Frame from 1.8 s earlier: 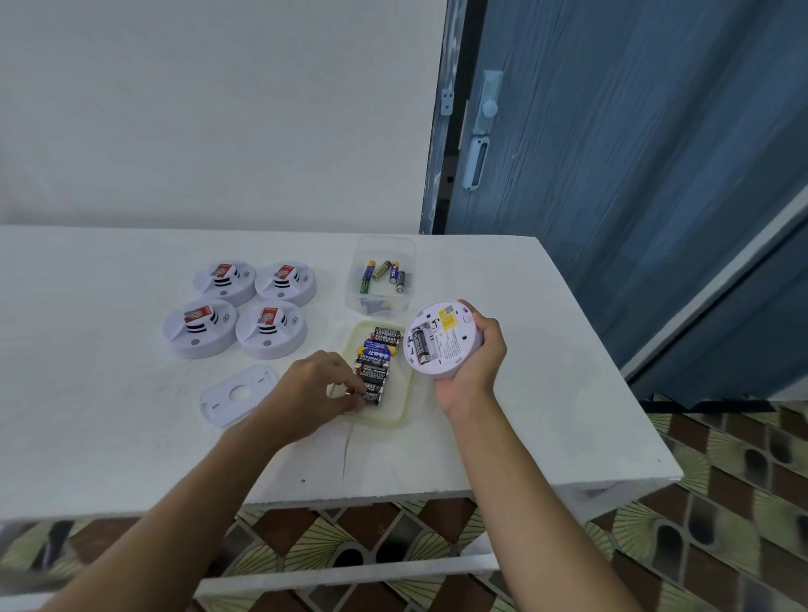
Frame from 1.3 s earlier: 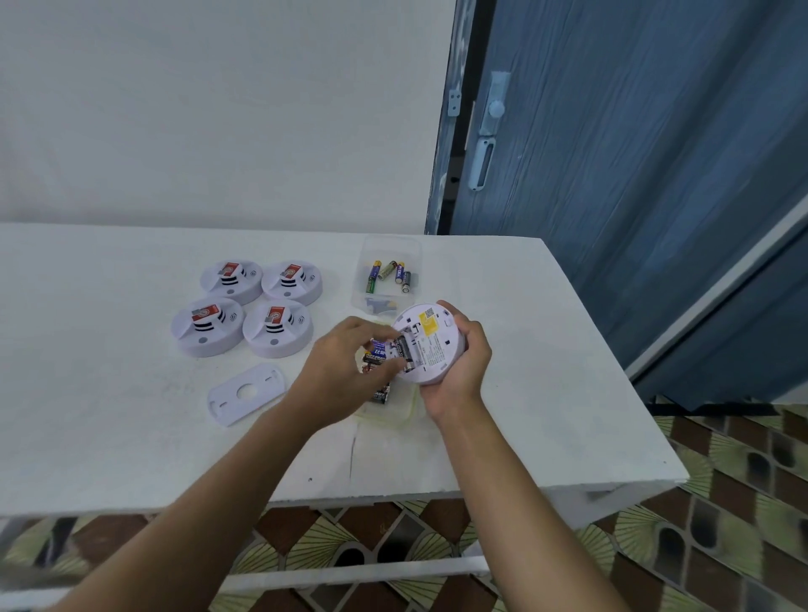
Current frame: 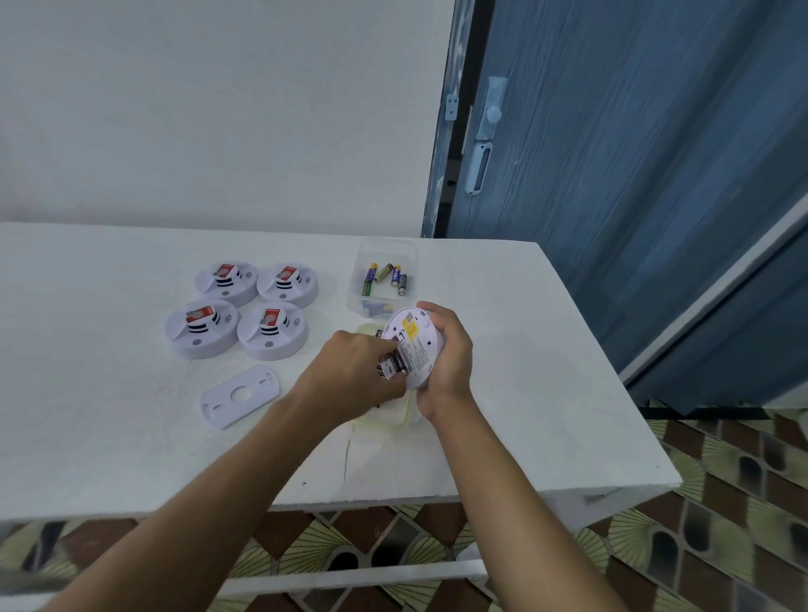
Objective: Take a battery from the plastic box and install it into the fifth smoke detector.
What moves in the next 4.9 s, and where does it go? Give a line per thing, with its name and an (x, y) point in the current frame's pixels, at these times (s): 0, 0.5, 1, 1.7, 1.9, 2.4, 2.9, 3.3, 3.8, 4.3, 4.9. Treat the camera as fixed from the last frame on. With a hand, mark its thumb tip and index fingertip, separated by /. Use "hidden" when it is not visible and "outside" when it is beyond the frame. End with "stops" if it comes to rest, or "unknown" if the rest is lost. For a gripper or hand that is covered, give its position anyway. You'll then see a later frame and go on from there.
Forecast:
white round smoke detector: (413, 346) (412, 342) (416, 338) (424, 349) (425, 349) (431, 330) (450, 300) (467, 300) (462, 301) (444, 295) (446, 298)
black AA battery: (394, 362) (393, 362) (394, 356) (362, 407) stops
black AA battery: (403, 285) (403, 285) (403, 285) (403, 285) (403, 285) (403, 285) (404, 271) (406, 260) (407, 247) (417, 259) (431, 277)
left hand: (402, 371)/(385, 369) (399, 368)/(384, 373) (398, 363)/(402, 353) (361, 410)/(374, 399) (360, 412)/(372, 400) (378, 341)/(384, 341) (398, 269)/(407, 279) (395, 284)/(396, 288) (399, 244)/(415, 250) (419, 242)/(428, 243) (428, 259)/(415, 267)
right hand: (422, 318)/(411, 309) (421, 313)/(411, 304) (431, 312)/(422, 300) (439, 319)/(431, 310) (439, 317)/(430, 311) (456, 304)/(441, 296) (472, 279)/(460, 277) (490, 279)/(476, 273) (486, 280)/(473, 274) (466, 273)/(453, 269) (470, 279)/(455, 269)

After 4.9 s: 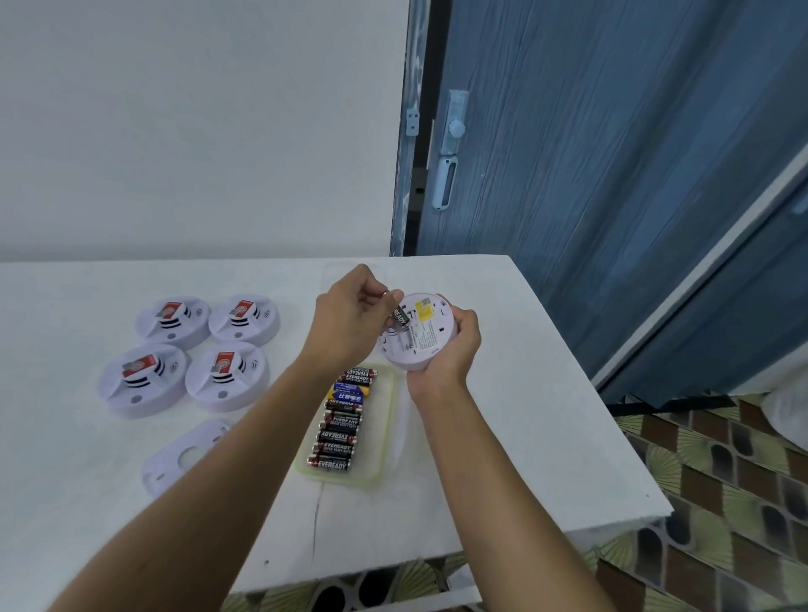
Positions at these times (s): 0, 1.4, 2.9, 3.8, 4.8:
white round smoke detector: (418, 331) (426, 336) (425, 330) (411, 339) (391, 337)
black AA battery: (399, 314) (417, 338) (416, 331) (401, 342) (378, 342)
black AA battery: hidden hidden hidden (371, 309) (366, 346)
left hand: (396, 292)/(382, 301) (401, 304)/(405, 326) (360, 326)/(353, 326) (379, 300)/(388, 292) (362, 344)/(359, 378)
right hand: (442, 308)/(425, 298) (447, 313)/(440, 318) (445, 305)/(435, 306) (433, 314)/(422, 314) (411, 311)/(399, 314)

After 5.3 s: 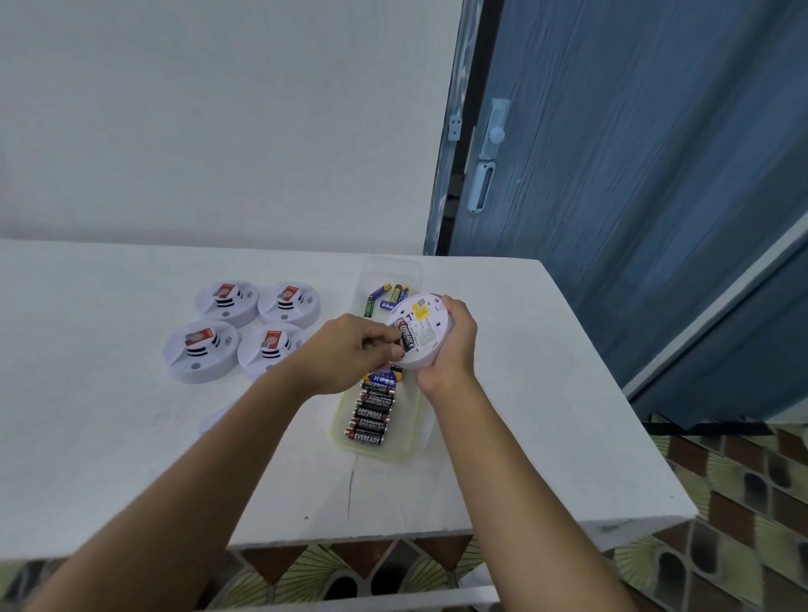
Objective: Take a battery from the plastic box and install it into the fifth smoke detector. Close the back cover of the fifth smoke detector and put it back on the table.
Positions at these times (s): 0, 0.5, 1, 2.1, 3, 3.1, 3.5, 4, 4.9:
white round smoke detector: (418, 331) (409, 327) (386, 338) (307, 356) (326, 356) (328, 357) (326, 358) (333, 360) (307, 337)
white detector back cover plate: (212, 420) (212, 420) (212, 420) (196, 372) (292, 362) (294, 362) (295, 363) (303, 364) hidden
black AA battery: (407, 334) (399, 332) (374, 344) (296, 363) hidden hidden hidden hidden hidden
black AA battery: (399, 338) (390, 337) (366, 350) (285, 368) hidden hidden hidden hidden hidden
left hand: (399, 348)/(403, 339) (393, 354)/(370, 345) (352, 372)/(333, 374) (246, 370)/(246, 352) (331, 363)/(309, 316) (333, 362)/(310, 315) (332, 369)/(314, 316) (335, 374)/(322, 317) (277, 323)/(300, 318)
right hand: (434, 300)/(423, 306) (425, 295)/(410, 294) (404, 307)/(386, 303) (334, 326)/(305, 317) (351, 320)/(317, 319) (351, 320)/(319, 319) (348, 323)/(318, 322) (352, 326)/(323, 327) (343, 304)/(316, 313)

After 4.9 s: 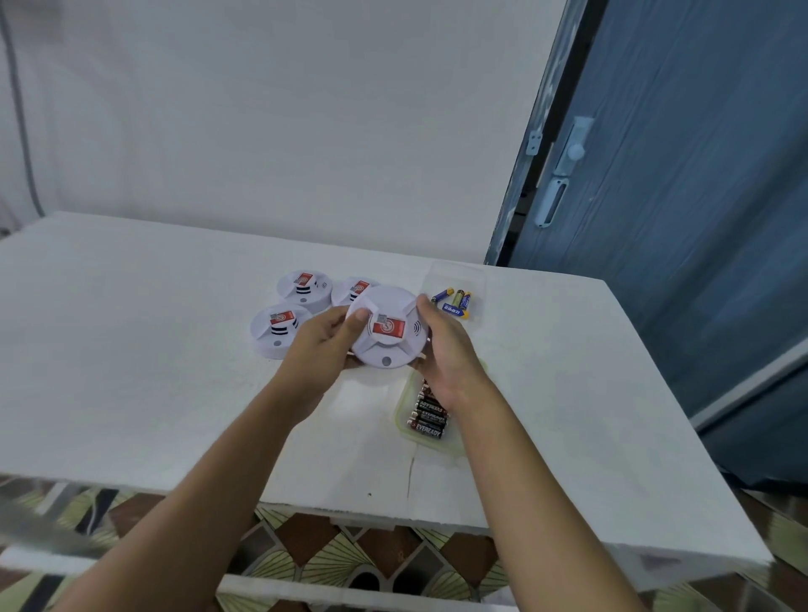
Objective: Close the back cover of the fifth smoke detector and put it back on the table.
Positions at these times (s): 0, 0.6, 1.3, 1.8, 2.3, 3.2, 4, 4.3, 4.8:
white round smoke detector: (386, 327) (384, 325) (378, 323) (376, 320) (368, 318) (228, 303) (248, 303) (252, 304) (242, 301)
left hand: (364, 310)/(382, 309) (392, 354)/(377, 294) (379, 352)/(365, 287) (377, 348)/(360, 285) (368, 348)/(351, 286) (249, 324)/(199, 274) (240, 287)/(220, 277) (243, 293)/(219, 278) (273, 283)/(263, 254)
right hand: (421, 300)/(394, 306) (415, 300)/(397, 307) (410, 299)/(389, 304) (405, 295)/(386, 302) (396, 294)/(377, 300) (282, 293)/(277, 279) (282, 300)/(295, 277) (278, 298)/(293, 276) (304, 287)/(296, 269)

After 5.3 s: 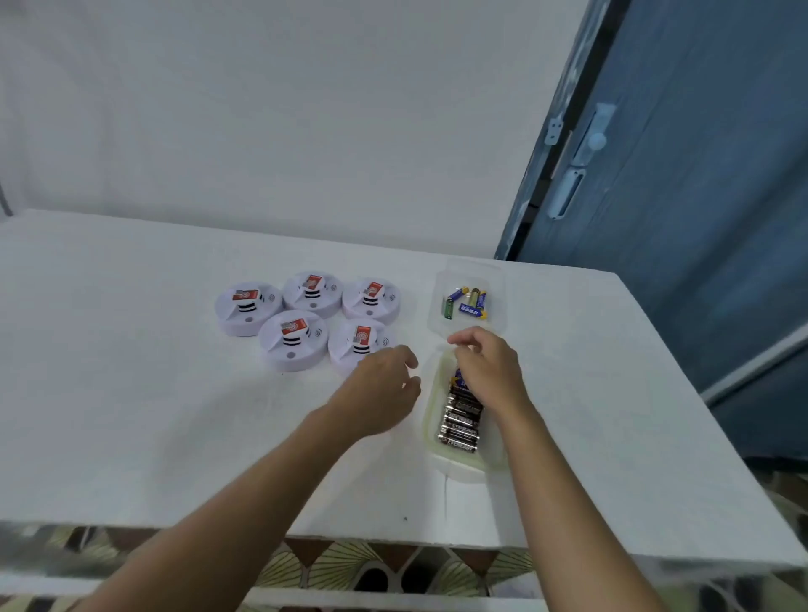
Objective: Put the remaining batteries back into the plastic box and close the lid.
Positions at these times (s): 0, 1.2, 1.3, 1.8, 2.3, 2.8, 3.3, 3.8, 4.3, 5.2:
clear lid with green rim: (463, 414) (455, 413) (456, 412) (440, 386) (430, 335) (441, 313) (453, 299) (453, 296) (457, 299) (465, 294)
clear plastic box: (467, 300) (467, 300) (467, 300) (467, 300) (476, 299) (469, 362) stops
black AA battery: (457, 443) (433, 443) (434, 444) (419, 417) (422, 369) (452, 350) (468, 344) (469, 344) (473, 345) hidden
bunch of AA batteries: (463, 408) (452, 403) (451, 403) (438, 376) (426, 327) (445, 306) (463, 298) (468, 296) (477, 299) (514, 366)
left hand: (415, 373)/(413, 361) (422, 377)/(419, 392) (419, 375)/(420, 393) (403, 351)/(406, 367) (385, 313)/(387, 323) (404, 296)/(394, 303) (419, 287)/(403, 290) (422, 296)/(408, 295) (431, 308)/(416, 303) (442, 321)/(435, 306)
right hand: (463, 351)/(446, 342) (500, 384)/(490, 351) (497, 380)/(488, 347) (501, 330)/(497, 315) (503, 334)/(493, 325) (500, 370)/(493, 374) (501, 349)/(514, 368) (500, 345)/(510, 364) stops

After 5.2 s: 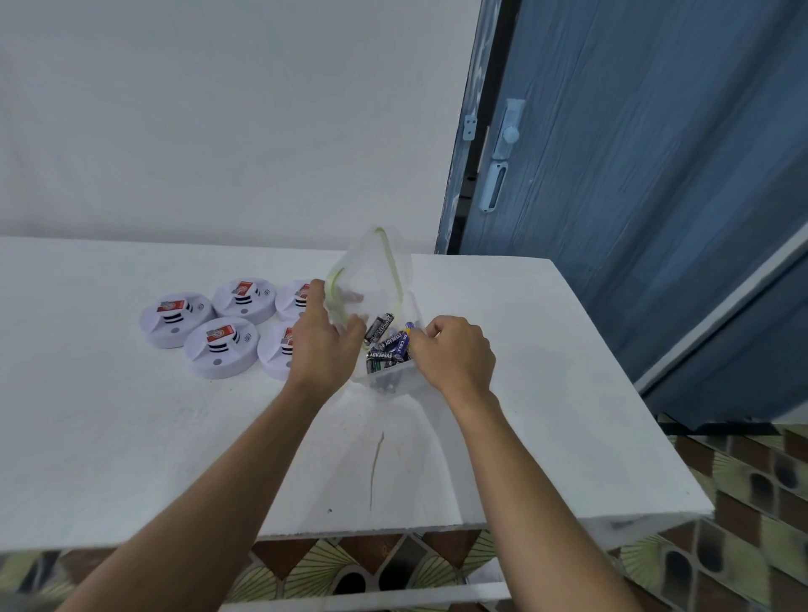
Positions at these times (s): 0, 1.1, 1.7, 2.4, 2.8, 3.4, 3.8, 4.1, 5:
clear lid with green rim: (366, 285) (413, 326) (409, 322) (394, 337) stops
bunch of AA batteries: (386, 347) (386, 347) (386, 347) (386, 347) (386, 347) (386, 347) (386, 347) (386, 347) (413, 343)
left hand: (359, 315)/(350, 300) (369, 338)/(368, 324) (361, 301)/(372, 314) (365, 324)/(338, 320) (367, 326)/(341, 321) (371, 328)/(347, 322) (364, 327)/(362, 335) stops
right hand: (419, 331)/(429, 349) (468, 303)/(432, 317) (447, 317)/(433, 305) (425, 322)/(430, 329) (425, 322)/(431, 328) (421, 323)/(435, 324) (420, 325)/(438, 327) (420, 324)/(437, 326) (426, 324)/(426, 356)

